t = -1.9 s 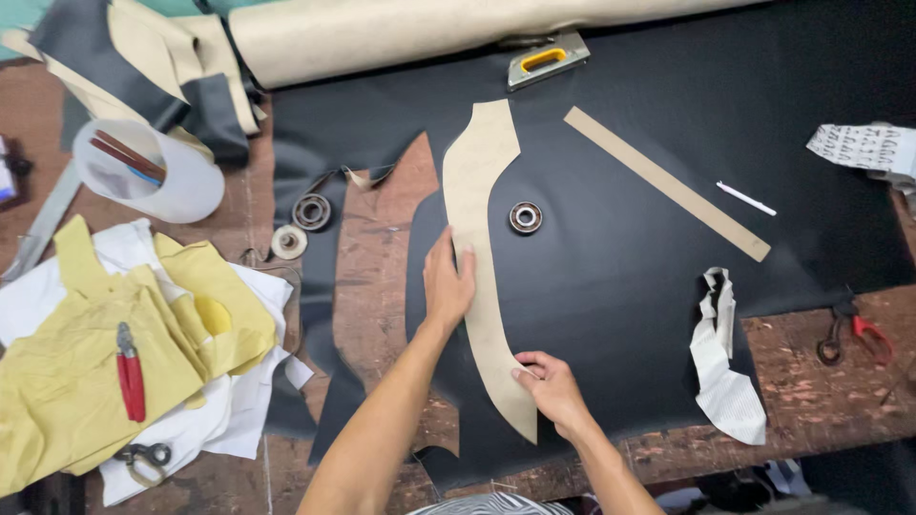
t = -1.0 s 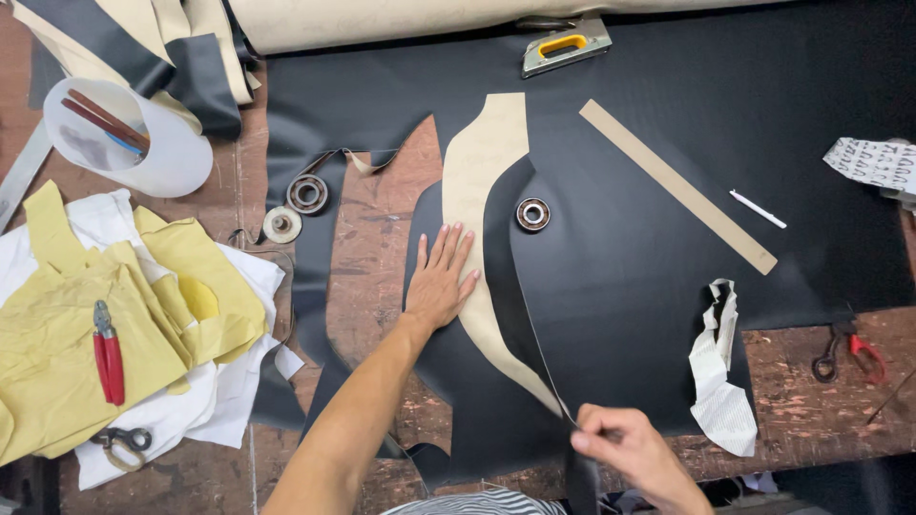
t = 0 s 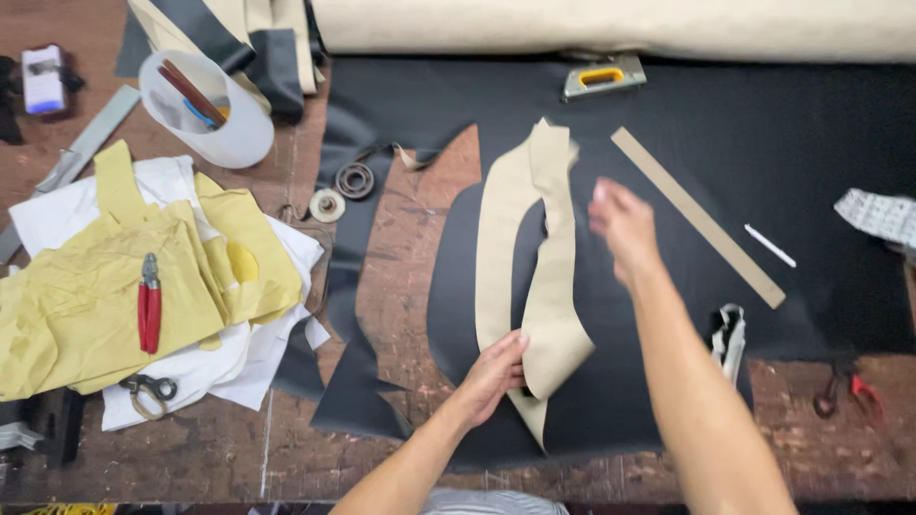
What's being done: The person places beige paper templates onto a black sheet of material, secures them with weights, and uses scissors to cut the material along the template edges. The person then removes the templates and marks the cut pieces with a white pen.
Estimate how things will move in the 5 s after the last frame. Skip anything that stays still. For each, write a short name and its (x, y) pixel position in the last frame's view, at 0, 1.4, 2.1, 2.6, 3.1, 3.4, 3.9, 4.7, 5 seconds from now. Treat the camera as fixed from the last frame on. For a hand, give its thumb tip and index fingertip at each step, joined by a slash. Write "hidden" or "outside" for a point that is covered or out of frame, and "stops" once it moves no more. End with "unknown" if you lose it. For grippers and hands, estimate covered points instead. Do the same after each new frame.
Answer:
beige curved template with a wide squared top and pointed tail: (494, 272) (494, 272) (494, 272) (494, 272) (494, 272) (494, 272) (494, 272) (475, 288) (470, 292)
beige curved template with a pointed top and squared tail: (552, 272) (547, 287) (542, 269) (537, 275) (526, 271) (542, 278) (580, 268) (571, 270) (566, 267)
metal ball bearing weight: hidden hidden hidden (581, 221) (650, 222) stops
left hand: (522, 342)/(539, 337) (528, 370)/(518, 351) (524, 364)/(519, 344) (543, 380)/(543, 365) (545, 384)/(545, 371) (554, 394)/(549, 377) (569, 415)/(569, 398) (483, 365)/(479, 325) (463, 378)/(454, 343)
right hand: (597, 190)/(595, 181) (565, 355)/(567, 335) (569, 255)/(569, 215) (579, 235)/(587, 194) (567, 225)/(576, 192) (530, 242)/(533, 207) (585, 218)/(592, 190) (569, 371)/(574, 331) (512, 289)/(516, 251)

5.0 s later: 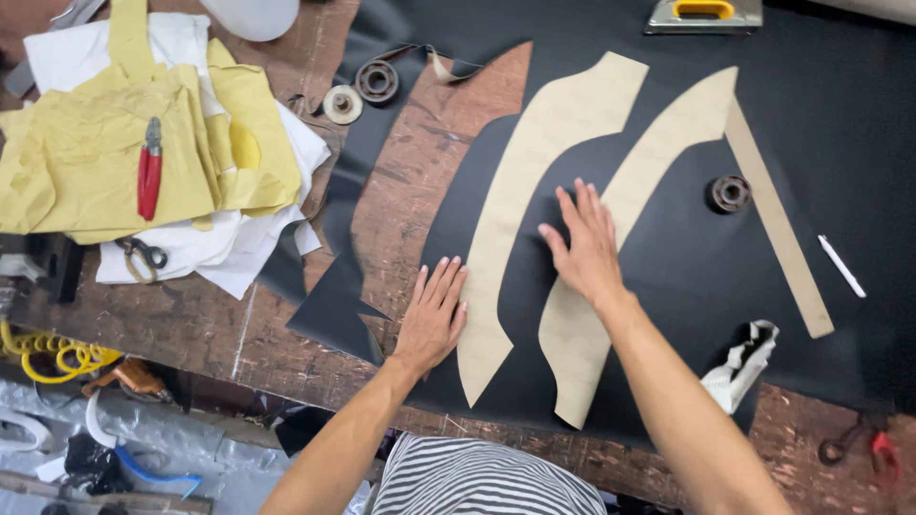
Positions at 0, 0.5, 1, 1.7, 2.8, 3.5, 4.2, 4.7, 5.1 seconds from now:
beige curved template with a pointed top and squared tail: (608, 225) (608, 225) (608, 225) (608, 225) (589, 230) (589, 232) (585, 229) (583, 243) (587, 230)
left hand: (464, 306)/(464, 269) (469, 308)/(468, 274) (455, 302)/(461, 273) (465, 310)/(467, 282) (538, 388)/(552, 354) (548, 415)/(563, 378) (549, 409)/(564, 373) (463, 339)/(471, 312) (465, 345)/(463, 310)
right hand: (543, 230)/(561, 190) (530, 197)/(542, 153) (527, 201)/(542, 158) (524, 205)/(540, 162) (590, 265)/(612, 224) (600, 229)/(619, 187) (615, 195)/(636, 156) (619, 293)/(645, 259) (583, 344)/(607, 307)

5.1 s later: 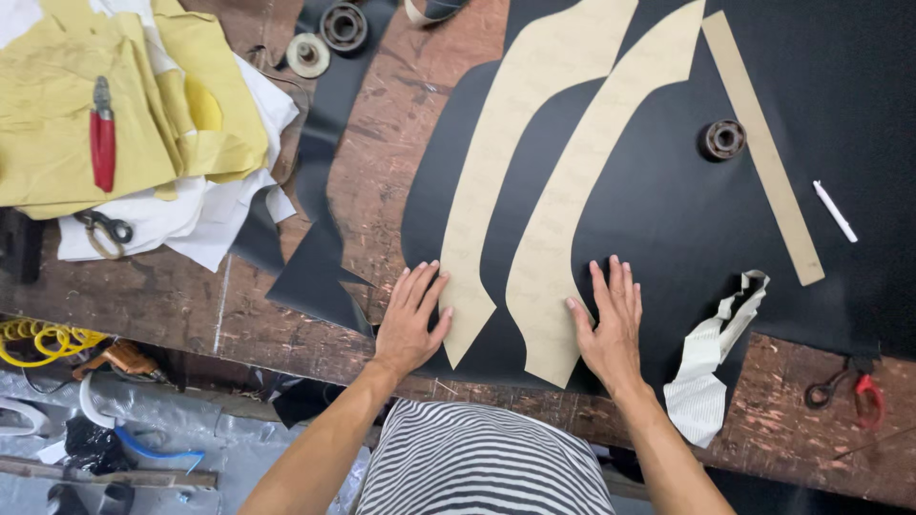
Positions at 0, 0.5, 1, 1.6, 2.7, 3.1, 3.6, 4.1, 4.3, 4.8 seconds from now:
beige curved template with a wide squared top and pointed tail: (478, 179) (484, 181) (487, 183) (556, 182) (704, 218) (685, 241) stops
beige curved template with a pointed top and squared tail: (571, 183) (569, 190) (568, 190) (593, 149) (480, 156) (471, 168) (482, 165) (471, 159) stops
left hand: (447, 310)/(443, 275) (445, 308)/(439, 272) (453, 309)/(435, 268) (594, 350)/(601, 329) (496, 208)/(496, 168) (508, 161)/(520, 125) (526, 174)/(520, 122) (509, 156)/(510, 111) (510, 155)/(511, 111) (512, 148)/(509, 114)
right hand: (569, 303)/(593, 264) (535, 242)/(555, 197) (526, 257)/(545, 212) (590, 208)/(583, 174) (713, 247)/(727, 210) (485, 340)/(479, 296) (491, 360)/(482, 315) (472, 361)/(464, 315) (473, 349)/(469, 306) (486, 342)/(483, 300)

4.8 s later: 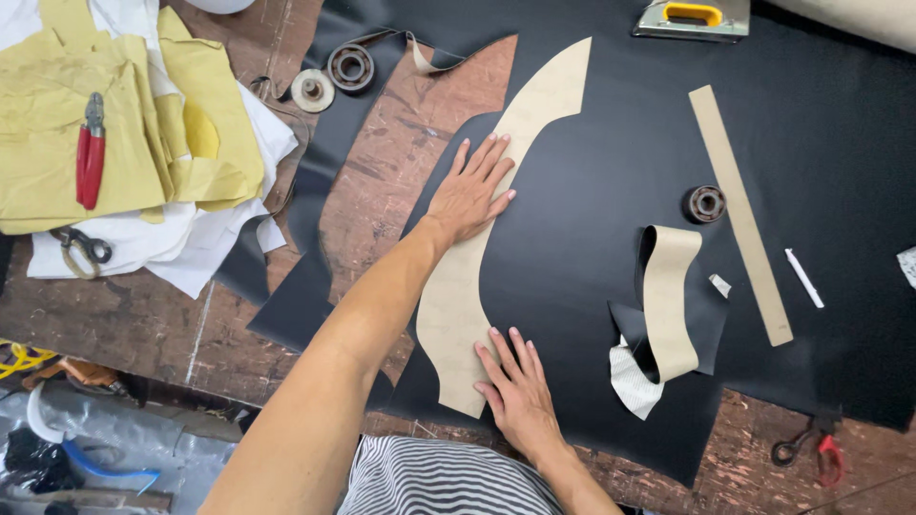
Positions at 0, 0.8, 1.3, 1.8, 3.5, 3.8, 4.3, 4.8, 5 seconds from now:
beige curved template with a wide squared top and pointed tail: (664, 293) (664, 293) (664, 293) (664, 293) outside (698, 246) (584, 259) (559, 259) (550, 258)
beige curved template with a pointed top and squared tail: (475, 212) (477, 210) (469, 222) (475, 220) (502, 221) stops
crumpled white striped paper scrap: (634, 378) (634, 378) (634, 378) (634, 378) (756, 249) (752, 255) stops
left hand: (512, 195)/(511, 162) (513, 183)/(515, 142) (472, 236)/(475, 194) (472, 237)/(474, 193) (734, 317)/(741, 283) (602, 203)/(618, 210) (619, 210)/(592, 170) (581, 203)/(574, 176) (559, 202)/(565, 148)
right hand: (478, 385)/(478, 343) (482, 384)/(481, 344) (477, 387)/(477, 345) (479, 387)/(479, 346) outside (721, 326)/(743, 307) (560, 361)/(564, 337) stops

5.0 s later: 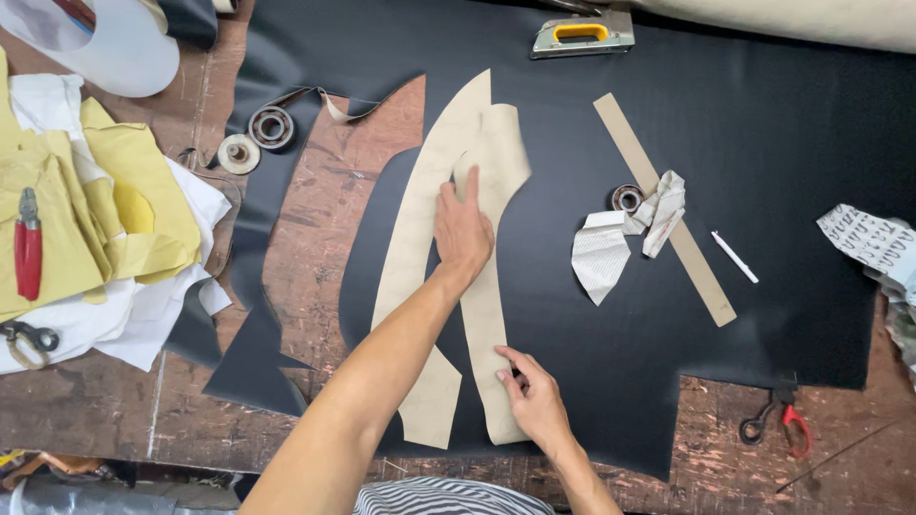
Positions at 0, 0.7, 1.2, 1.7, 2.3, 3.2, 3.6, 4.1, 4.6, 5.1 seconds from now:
long straight beige strip: (664, 209) (664, 209) (664, 209) (664, 209) (664, 209) (664, 209) (664, 209) (660, 209) (728, 223) (718, 226)
crumpled white striped paper scrap: (624, 232) (624, 232) (624, 232) (624, 232) (624, 232) (624, 232) (607, 226) (636, 249) (692, 261) (682, 256)
white marking pen: (734, 257) (734, 257) (734, 257) (734, 257) (734, 257) (734, 257) (734, 257) (734, 257) (745, 274) (736, 275)
left hand: (476, 218)/(471, 168) (504, 225)/(512, 181) (487, 284)/(485, 230) (488, 279)/(482, 223) (492, 273)/(486, 216) (483, 275)/(476, 230) (481, 268)/(476, 226) (484, 263)/(479, 220) (485, 265)/(479, 220) (482, 279)/(474, 229)
right hand: (499, 375)/(497, 348) (507, 388)/(512, 351) (519, 404)/(524, 370) (506, 431)/(532, 384) (510, 429)/(535, 385) (548, 340)/(567, 306) (556, 250)/(574, 210) (605, 204)/(614, 179) (655, 219)/(676, 198) (496, 372)/(520, 321)

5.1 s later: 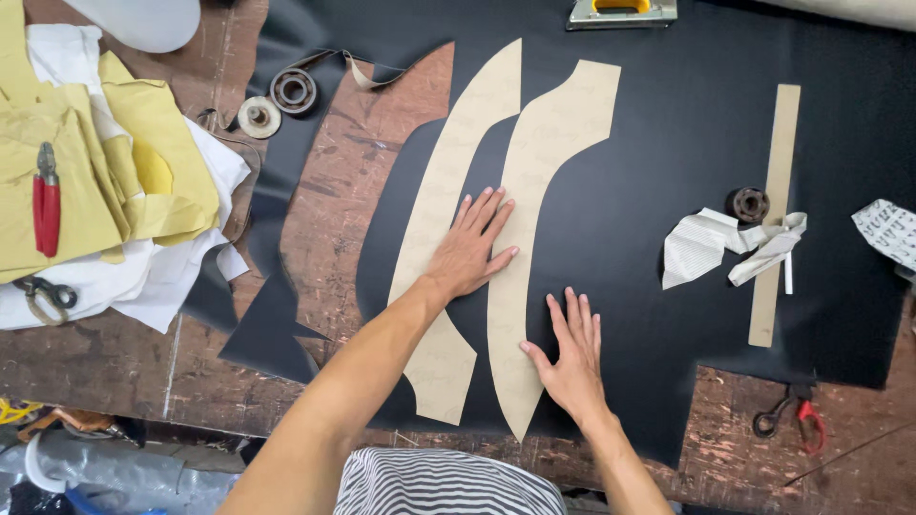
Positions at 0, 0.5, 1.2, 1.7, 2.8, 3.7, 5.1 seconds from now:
beige curved template with a wide squared top and pointed tail: (512, 246) (507, 230) (505, 236) (503, 222) (502, 225) (503, 227) (513, 237)
beige curved template with a pointed top and squared tail: (431, 217) (417, 210) (419, 210) (418, 199) (411, 197) (412, 189) (420, 203)
left hand: (516, 251)/(511, 200) (382, 255)/(380, 219) (396, 240)/(398, 197) (393, 241)/(394, 195) (391, 235)/(388, 190) (489, 228)/(494, 170) (416, 193)/(424, 153)
right hand: (523, 345)/(552, 296) (498, 329)/(529, 289) (437, 360)/(491, 324) (437, 358)/(496, 324) (513, 351)/(558, 334) (496, 361)/(542, 346) (491, 358)/(542, 342)

